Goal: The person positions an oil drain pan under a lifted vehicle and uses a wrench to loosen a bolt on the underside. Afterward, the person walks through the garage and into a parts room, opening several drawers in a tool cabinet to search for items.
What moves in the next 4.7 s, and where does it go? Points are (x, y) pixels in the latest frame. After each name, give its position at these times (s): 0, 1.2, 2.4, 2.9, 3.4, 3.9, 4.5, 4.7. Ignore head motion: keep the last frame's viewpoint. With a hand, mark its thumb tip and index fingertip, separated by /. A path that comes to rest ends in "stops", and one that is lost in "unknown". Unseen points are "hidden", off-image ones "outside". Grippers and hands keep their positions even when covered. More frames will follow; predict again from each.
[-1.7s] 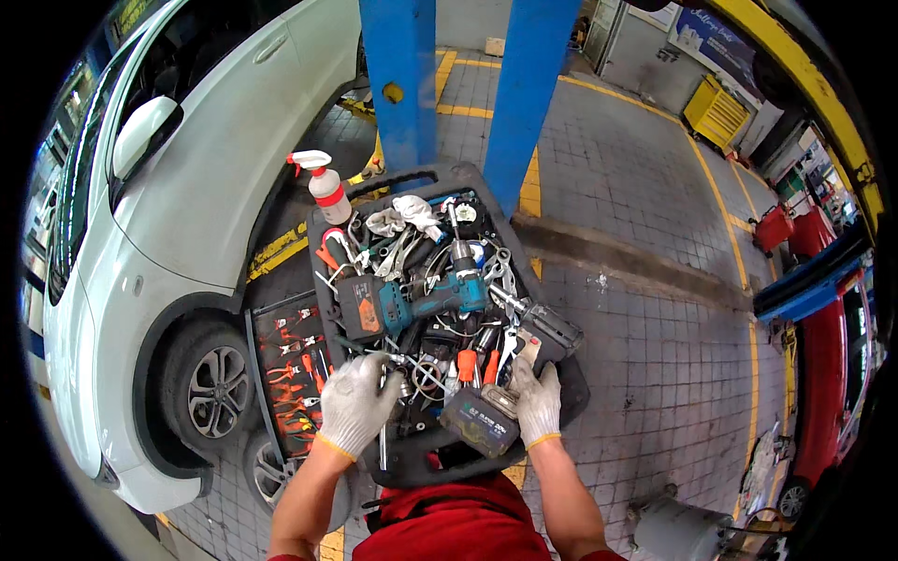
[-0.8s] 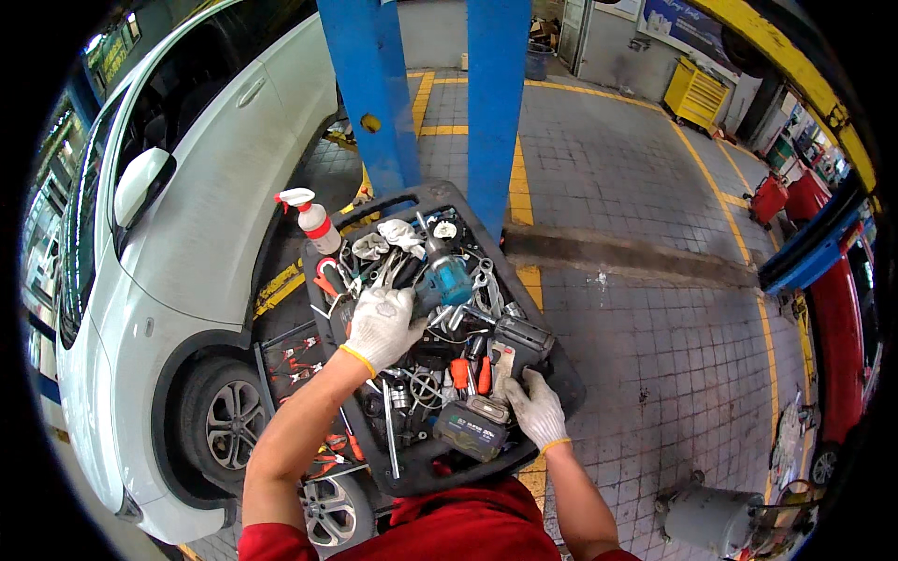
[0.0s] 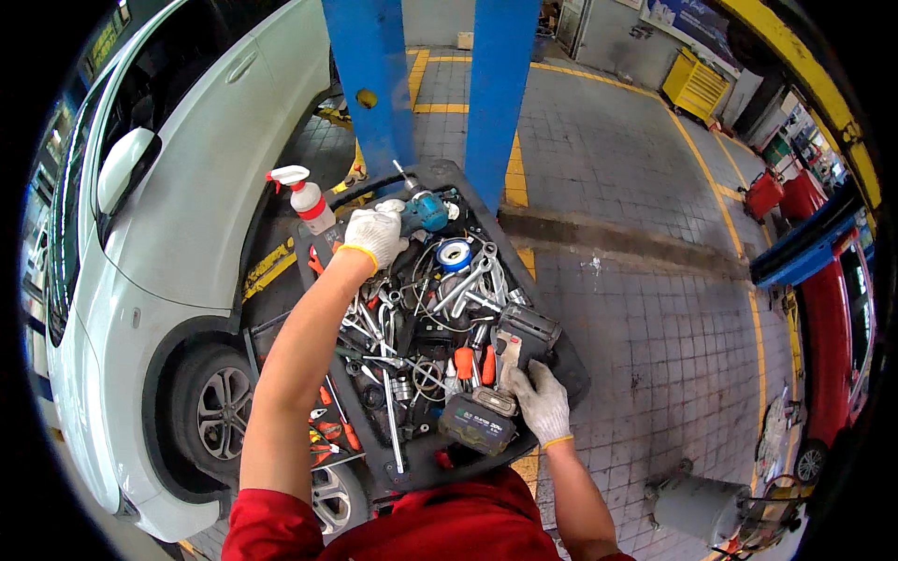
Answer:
teal cordless drill: (400, 220) (384, 245) stops
black-handled ratchet wrench: hidden (403, 338) (344, 457) (372, 503) (386, 558) (351, 545) (268, 512) (261, 504)
short extension bar with socket: hidden hidden hidden (326, 436) (337, 521) (307, 501) (237, 458) (230, 447)
left hand: (404, 239)/(398, 203) (415, 358)/(394, 345) (307, 430)/(341, 422) (370, 527)/(384, 492) (303, 510)/(343, 495) (285, 489)/(310, 489) (227, 440)/(232, 448) (223, 426)/(224, 433)
right hand: (514, 370)/(533, 363) (501, 364)/(530, 367) (379, 467)/(382, 442) (381, 536)/(391, 505) outside outside/(381, 553) (296, 535)/(291, 519) (289, 529)/(285, 512)

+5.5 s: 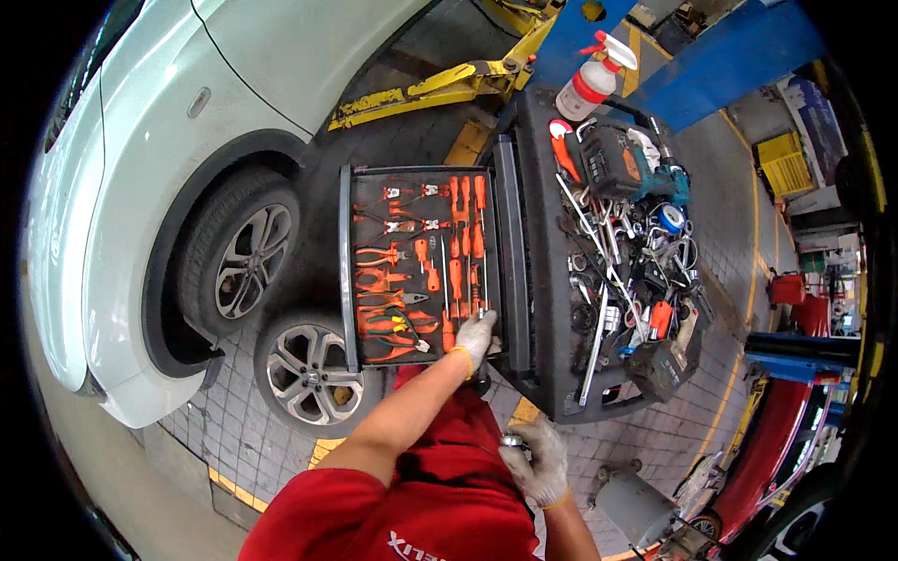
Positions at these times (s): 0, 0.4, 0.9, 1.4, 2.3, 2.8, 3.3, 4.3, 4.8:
black-handled ratchet wrench: (516, 445) (526, 454) (529, 442) (540, 445) (543, 444) (557, 449) (562, 454) (541, 444) (493, 395)
short extension bar with socket: (481, 316) (499, 315) hidden hidden hidden hidden hidden hidden hidden
drawer of small sockets and bits: (512, 252) (515, 258) (506, 257) (456, 262) (431, 262) stops
left hand: (493, 311)/(493, 314) (506, 307)/(498, 312) (488, 295)/(499, 324) (371, 310)/(379, 321) (409, 319)/(412, 323) (486, 303)/(479, 294) (487, 299)/(483, 296) (372, 193)/(356, 181) (466, 370)/(468, 359)
right hand: (498, 450)/(510, 433) (510, 460)/(521, 445) (511, 446)/(519, 432) (518, 445)/(526, 432) (518, 444)/(525, 430) (529, 447)/(537, 437) (534, 452)/(542, 444) (520, 442)/(525, 429) (475, 398)/(485, 370)

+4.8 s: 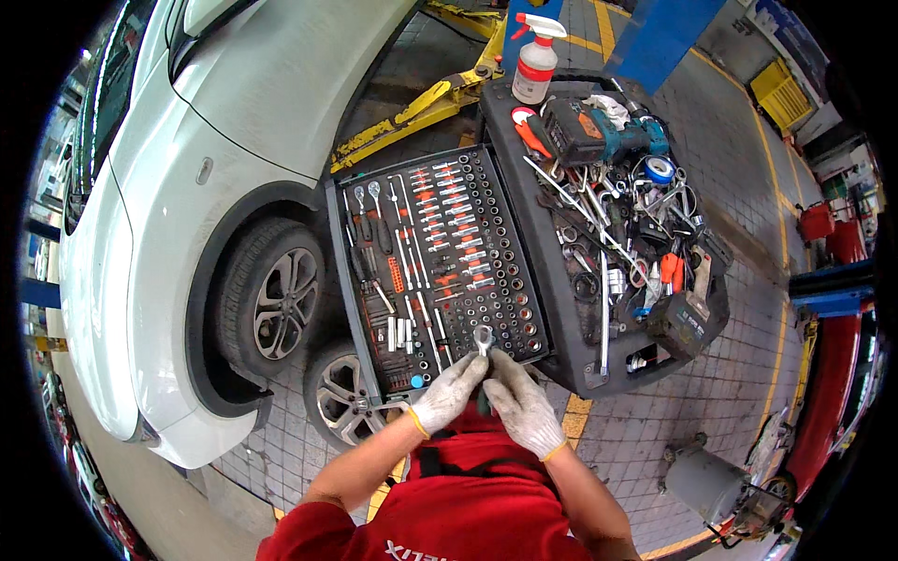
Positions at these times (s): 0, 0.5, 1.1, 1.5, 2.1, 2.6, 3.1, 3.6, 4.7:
black-handled ratchet wrench: (483, 367) (394, 275) (457, 269) (457, 269) (457, 269) (457, 269) (457, 269) (457, 269) hidden
drawer of small sockets and bits: (439, 269) (439, 269) (443, 263) (448, 260) (450, 260) (449, 260) (452, 264) (467, 266) hidden
long L-shaped socket wrench: (605, 311) (605, 311) (604, 294) (612, 275) (658, 275) (707, 284) (782, 303) (823, 389) (681, 292)
left hand: (483, 360)/(488, 352) (380, 262)/(365, 252) (380, 319)/(347, 308) (398, 317)/(357, 304) (411, 303)/(369, 288) (408, 305)/(372, 288) (404, 306)/(372, 291) (439, 300)/(422, 285) (411, 310)/(430, 313)
right hand: (490, 384)/(499, 357) (494, 399)/(495, 385) (593, 338)/(610, 315) (604, 326)/(598, 316) (630, 354)/(626, 333) (671, 370)/(657, 346) (717, 411)/(717, 368) (744, 424)/(738, 412) (640, 351)/(636, 344)

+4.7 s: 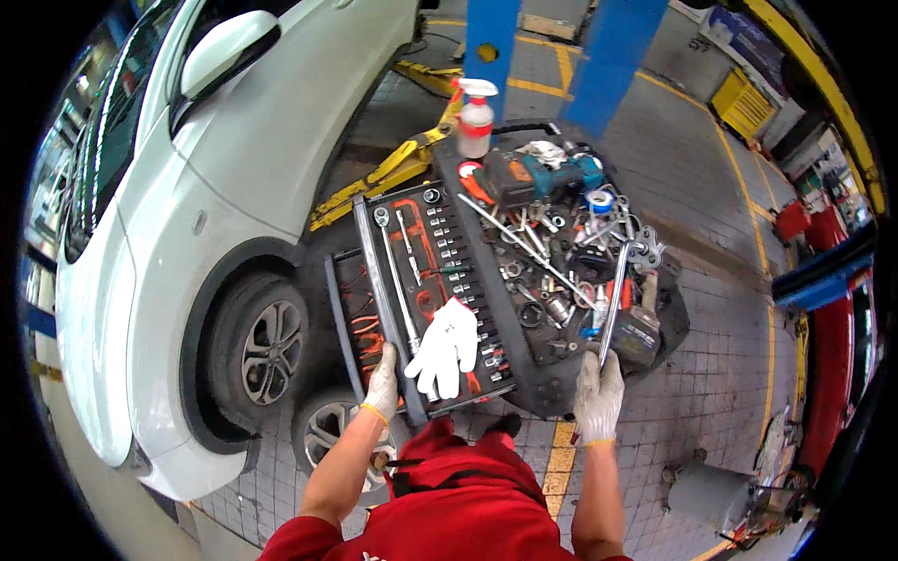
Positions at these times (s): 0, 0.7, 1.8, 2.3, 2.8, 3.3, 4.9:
drawer of large sockets: (435, 302) (404, 306) (403, 298) stops
long L-shaped socket wrench: (616, 297) (580, 284) (577, 298) stops
long chrome extension bar: hidden (539, 240) (534, 239) (517, 220) (570, 260) (527, 303) (376, 338)
left hand: (388, 345)/(407, 349) (364, 360)/(333, 336) (436, 344)/(415, 318) (466, 280)/(450, 254) (505, 197)/(482, 187) (433, 370)/(408, 346) (398, 397)/(388, 369)
right hand: (591, 357)/(588, 353) (573, 327)/(586, 318) (537, 252)/(551, 236) (553, 256)/(560, 259) (604, 292)/(586, 307) (601, 315)/(594, 315) (389, 324)/(401, 319)

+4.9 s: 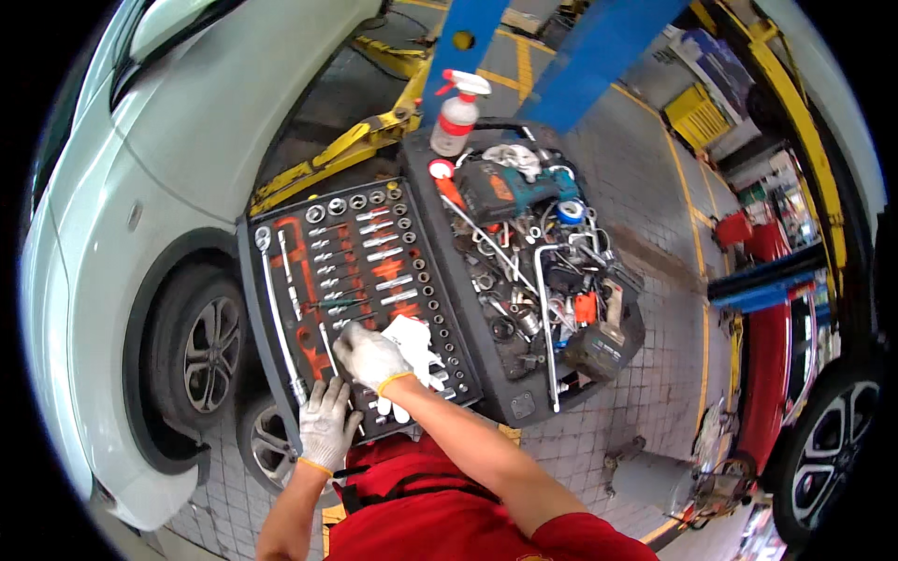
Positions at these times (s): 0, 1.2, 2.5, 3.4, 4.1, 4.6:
teal cordless drill: (519, 192) (570, 211) (628, 320) (628, 321) (618, 314) (592, 291)
long chrome extension bar: (330, 353) hidden hidden hidden (343, 383) (343, 383)
slim L-shaped handle bar: hidden hidden (506, 230) (500, 248) (523, 226) (296, 286)
left hand: (357, 416)/(345, 387) (446, 258)/(443, 244) (519, 208)/(512, 193) (495, 228)/(501, 215) (496, 201)/(502, 188) (298, 309)/(294, 300)
right hand: (345, 339)/(356, 333) (582, 196)/(574, 196) (644, 311)/(629, 303) (639, 311)/(628, 302) (635, 302)/(622, 296) (600, 280)/(596, 275)

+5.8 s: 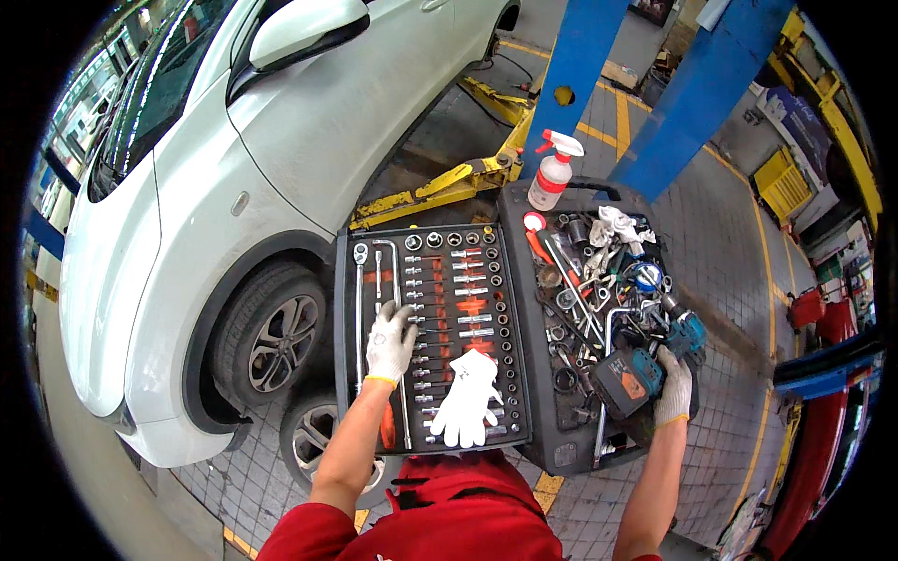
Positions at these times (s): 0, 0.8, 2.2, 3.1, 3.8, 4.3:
teal cordless drill: (657, 362) (656, 359) (574, 355) (539, 308) (599, 300) (604, 320)
drawer of large sockets: (432, 337) (432, 337) (432, 337) (430, 338) (424, 340) (439, 362)
slim L-shaped handle bar: (396, 283) (392, 289) (419, 292) (430, 303) (430, 303) hidden
left hand: (413, 329)/(405, 310) (397, 272)/(391, 250) (404, 296)/(403, 284) (352, 378)/(336, 358) (386, 388)/(357, 356) (429, 410)/(403, 360)
right hand: (665, 349)/(665, 346) (664, 347)/(663, 344) (567, 345)/(564, 341) (532, 301)/(536, 300) (598, 291)/(610, 302) (577, 437)/(593, 429)

